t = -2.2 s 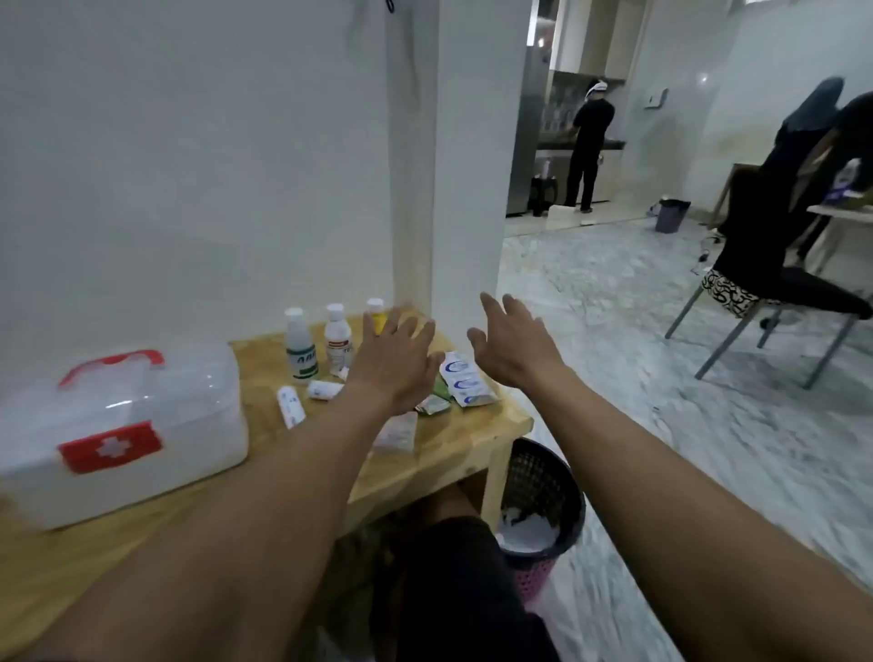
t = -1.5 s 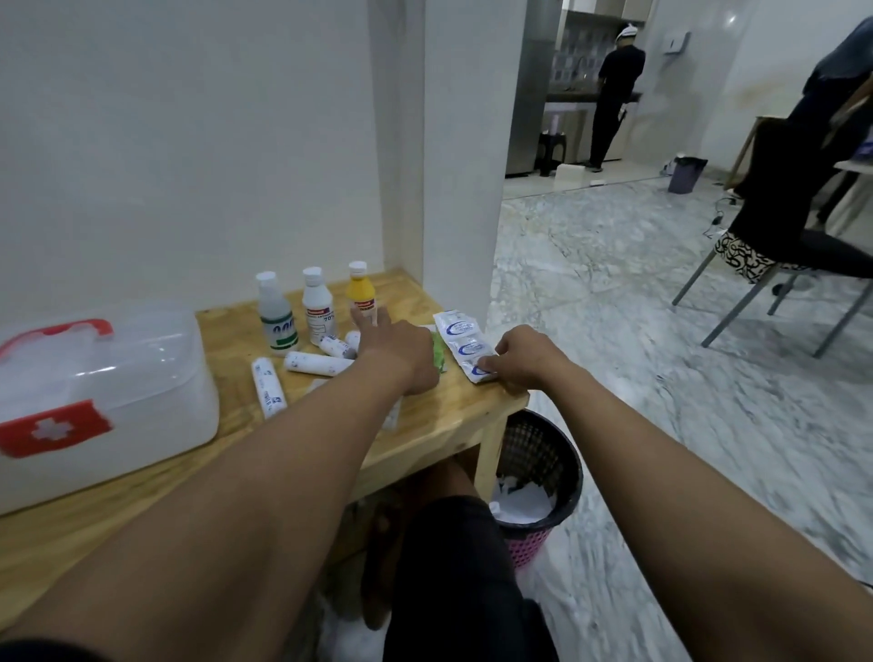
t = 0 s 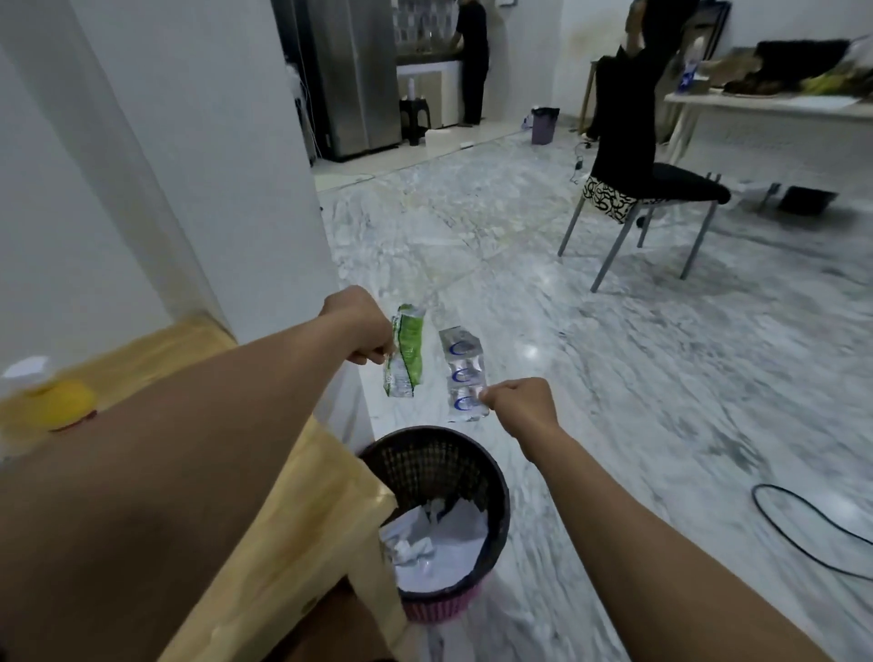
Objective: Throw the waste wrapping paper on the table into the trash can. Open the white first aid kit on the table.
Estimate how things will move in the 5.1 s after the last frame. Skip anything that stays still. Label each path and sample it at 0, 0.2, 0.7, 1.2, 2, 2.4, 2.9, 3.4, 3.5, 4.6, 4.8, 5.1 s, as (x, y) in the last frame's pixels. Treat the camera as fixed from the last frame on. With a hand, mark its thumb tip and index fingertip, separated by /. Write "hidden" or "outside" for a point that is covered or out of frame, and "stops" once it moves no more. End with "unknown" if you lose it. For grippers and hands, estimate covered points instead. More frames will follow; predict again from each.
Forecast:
green foil wrapper: (405, 351) (405, 380) (405, 435) (428, 517) (428, 517) (428, 517) hidden hidden hidden hidden hidden hidden
silver and blue medicine wrapper: (464, 373) (464, 404) (455, 475) (440, 545) (440, 545) hidden hidden hidden hidden hidden hidden hidden
left hand: (390, 352)/(386, 353) (393, 371)/(395, 373) (402, 409)/(400, 411) (422, 386)/(402, 383) (255, 347)/(252, 284) outside unknown
right hand: (479, 394)/(482, 400) (482, 425)/(487, 429) (467, 491)/(483, 481) (473, 459)/(475, 469) (379, 315)/(399, 271) outside unknown

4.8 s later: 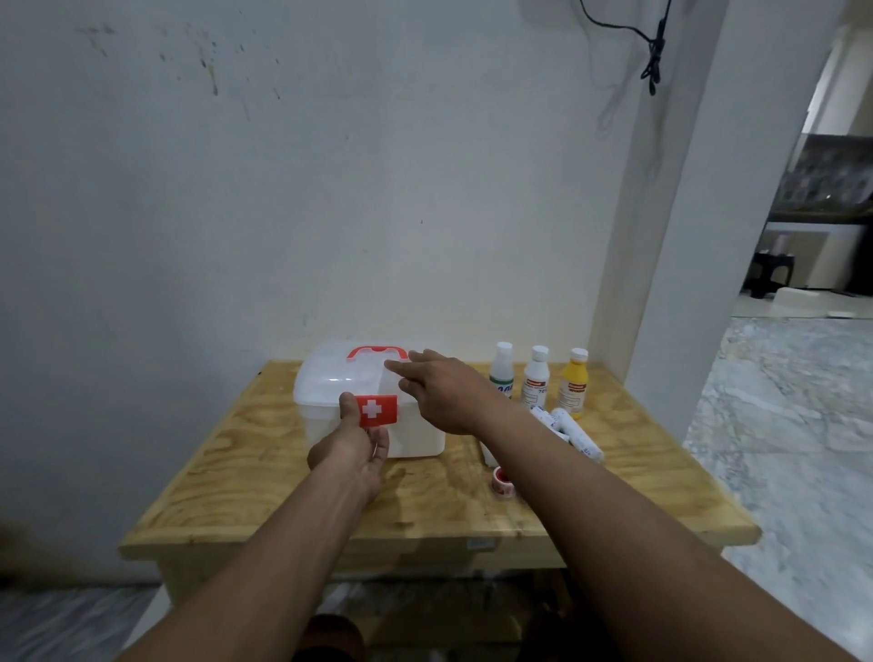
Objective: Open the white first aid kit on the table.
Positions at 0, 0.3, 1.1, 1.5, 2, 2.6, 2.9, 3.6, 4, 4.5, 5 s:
white first aid kit with red latch: (371, 401) (371, 399) (371, 403) (368, 402) (369, 405) (377, 407) (376, 409) (362, 425) (364, 426) (358, 430) (367, 424)
left hand: (349, 391)/(348, 425) (349, 384)/(356, 410) (300, 355)/(306, 350) (363, 422)/(307, 348) (355, 425)/(294, 342) (294, 322)/(310, 309) (302, 311)/(318, 308) (312, 372)/(312, 343) (313, 366)/(315, 358) (321, 373)/(313, 358) (325, 370)/(316, 358)
right hand: (407, 376)/(390, 354) (404, 377)/(390, 352) (392, 377)/(390, 353) (391, 372)/(389, 351) (393, 349)/(396, 342) (415, 265)/(423, 279) (424, 323)/(460, 297) (424, 363)/(447, 341) (421, 360)/(427, 373) (412, 383)/(429, 357) (421, 372)/(433, 354)

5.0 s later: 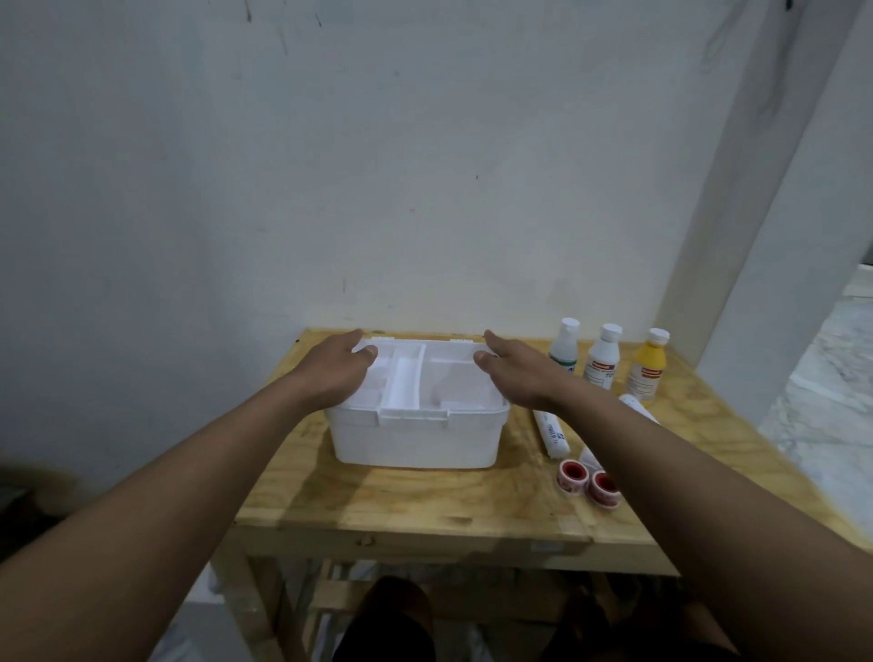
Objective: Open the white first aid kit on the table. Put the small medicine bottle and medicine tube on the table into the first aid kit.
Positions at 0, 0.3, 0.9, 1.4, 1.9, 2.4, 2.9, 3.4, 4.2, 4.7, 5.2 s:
clear flat plastic packet: (611, 460) (611, 460) (611, 460) (614, 456) (632, 422) (523, 328) (470, 366) (466, 396) hidden hidden hidden
left hand: (372, 343)/(359, 329) (387, 331)/(369, 318) (473, 404)/(448, 359) (472, 406)/(449, 367) (470, 402)/(448, 358) (401, 347)/(384, 310) (383, 334)/(367, 318) (380, 345)/(360, 328) (388, 348)/(371, 327) (390, 347)/(374, 328) (401, 334)/(395, 323)
right hand: (478, 350)/(489, 329) (488, 339)/(498, 319) (623, 430)/(594, 402) (656, 487)/(617, 445) (657, 466)/(651, 405) (531, 353)/(536, 306) (442, 368)/(477, 352) (433, 395)/(468, 368) (442, 412)/(447, 398) (433, 403)/(444, 395) (486, 326)/(458, 329)

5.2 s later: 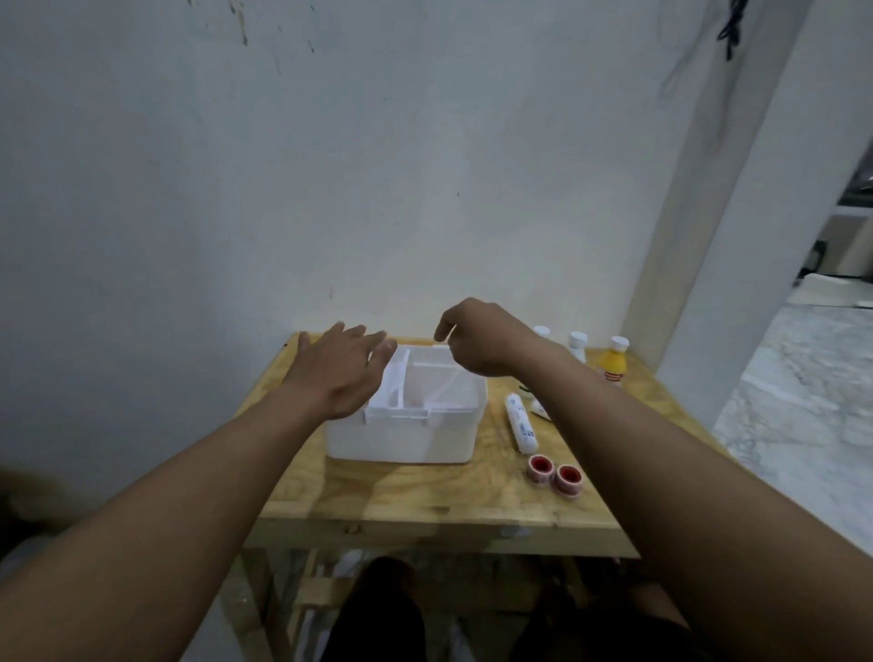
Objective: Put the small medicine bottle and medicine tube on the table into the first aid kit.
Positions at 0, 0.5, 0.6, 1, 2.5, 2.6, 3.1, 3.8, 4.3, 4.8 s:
red and white tape roll: (540, 470) (540, 470) (540, 470) hidden (422, 371) (390, 361) (331, 377) (340, 393) (331, 394) (331, 394)
red and white tape roll: (569, 479) (569, 479) (569, 479) (567, 481) (513, 373) (489, 367) (389, 364) (360, 379) (357, 385) (358, 388)
left hand: (387, 341)/(381, 331) (511, 403)/(505, 363) (537, 439)/(532, 393) (560, 499)/(552, 457) (430, 386)/(423, 378) (398, 376)/(396, 365) (338, 383)/(334, 372) (334, 388)/(335, 380) (354, 423)/(348, 382) (347, 432)/(342, 377)
right hand: (464, 335)/(439, 336) (569, 382)/(545, 359) (585, 402)/(558, 377) (564, 485)/(568, 445) (506, 385)/(510, 379) (479, 374)/(486, 371) (380, 369)/(388, 364) (352, 387)/(360, 372) (356, 391)/(358, 375) (368, 381)/(366, 368)

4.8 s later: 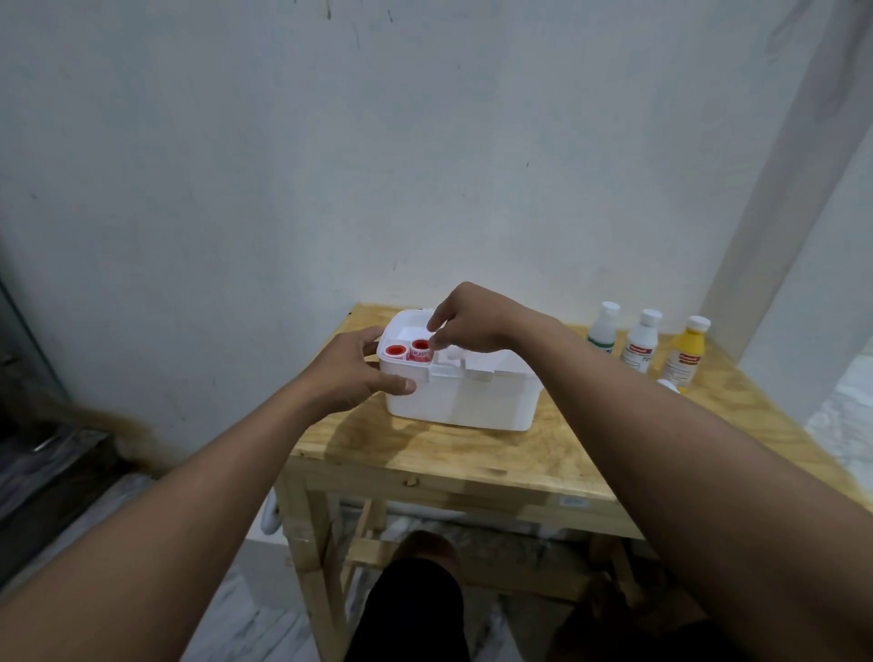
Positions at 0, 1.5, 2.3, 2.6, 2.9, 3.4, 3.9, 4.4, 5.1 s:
short white tube: hidden hidden hidden hidden (580, 290) (432, 293) (413, 330) stops
long white tube: hidden (702, 413) (728, 415) (733, 382) (660, 324) (489, 314) (447, 344) stops
left hand: (411, 388)/(407, 337) (666, 377)/(653, 385) (667, 366)/(654, 369) (669, 331)/(640, 328) (600, 287)/(565, 281) (449, 285)/(426, 281) (421, 318)/(402, 305) (416, 302)/(406, 301) (621, 348)/(614, 345)
right hand: (432, 341)/(430, 330) (696, 414)/(704, 405) (721, 428)/(730, 427) (730, 398)/(735, 402) (661, 342)/(668, 344) (487, 318)/(498, 315) (442, 328)/(461, 339) (468, 319)/(481, 328) (657, 368)/(640, 354)

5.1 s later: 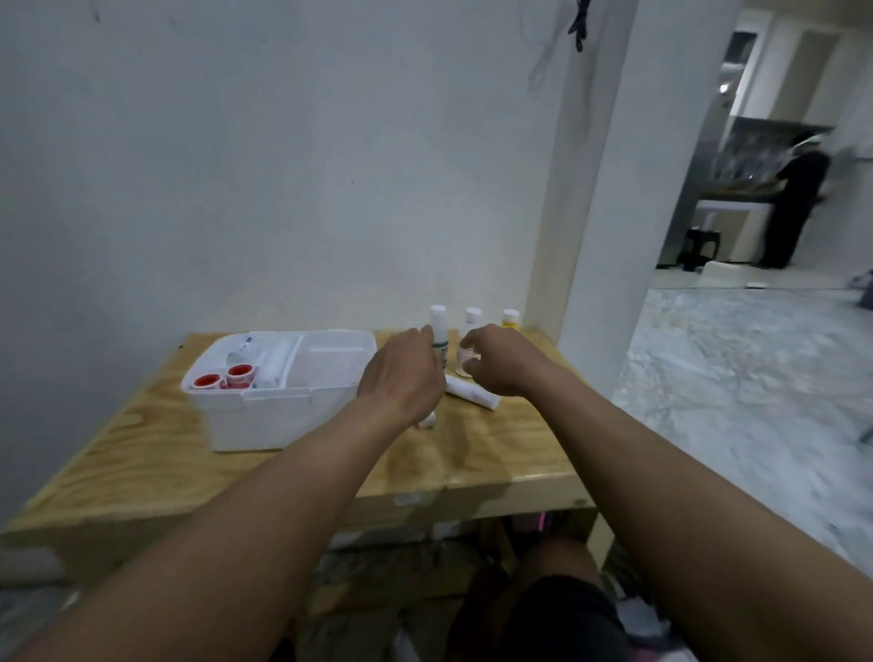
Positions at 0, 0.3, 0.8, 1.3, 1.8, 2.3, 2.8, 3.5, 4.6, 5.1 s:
long white tube: (427, 416) (427, 416) (429, 384) (445, 353) (339, 297) (303, 324) (311, 358) (312, 377) stops
long white tube: (471, 392) (471, 392) (466, 391) (480, 361) (404, 315) (355, 326) (357, 357) (342, 372) stops
left hand: (434, 345)/(433, 344) (449, 401)/(431, 365) (427, 404)/(423, 395) (434, 367)/(430, 367) (346, 304)/(338, 293) (315, 317)/(304, 288) (324, 358)/(323, 333) (312, 374)/(322, 360) (324, 357)/(324, 357) (318, 349)/(320, 358)
right hand: (472, 359)/(462, 348) (481, 384)/(469, 363) (473, 391)/(485, 385) (474, 352)/(496, 352) (398, 325)/(405, 293) (349, 330)/(351, 322) (351, 373)/(346, 356) (335, 366)/(335, 377) (351, 351)/(349, 365) (355, 339)/(348, 345)

